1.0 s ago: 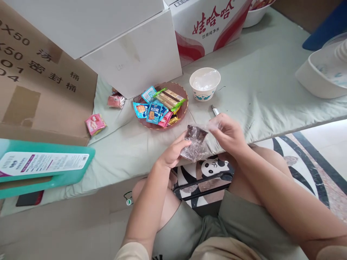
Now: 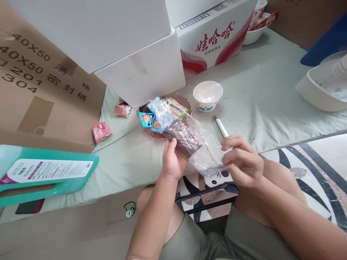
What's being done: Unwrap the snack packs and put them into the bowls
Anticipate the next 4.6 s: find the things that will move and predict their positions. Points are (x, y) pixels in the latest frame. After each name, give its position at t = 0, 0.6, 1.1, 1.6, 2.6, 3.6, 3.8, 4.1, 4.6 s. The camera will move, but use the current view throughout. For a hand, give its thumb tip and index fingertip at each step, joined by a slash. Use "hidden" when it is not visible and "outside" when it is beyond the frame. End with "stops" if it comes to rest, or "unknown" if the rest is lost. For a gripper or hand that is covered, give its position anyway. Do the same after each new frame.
clear plastic wrapper: (194, 141) (203, 131) (198, 142) (193, 151) (150, 151) (186, 156) (183, 152) (181, 148) (171, 151)
brown chocolate snack packs: (183, 137) (203, 136) (200, 137) (197, 146) (168, 118) stops
left hand: (177, 135)/(180, 126) (197, 139)/(200, 136) (183, 138)/(182, 144) (171, 146)/(173, 151) (145, 144)/(141, 151) (158, 142)/(157, 144) (155, 143)/(156, 147) (151, 143)/(152, 147) (145, 141)/(145, 145)
right hand: (225, 161)/(224, 168) (197, 142)/(201, 133) (196, 140)/(194, 136) (186, 151)/(187, 142) (161, 140)/(161, 127) (210, 133)/(213, 134) (211, 131)/(214, 133) (209, 131)/(211, 128) (197, 161)/(189, 157)

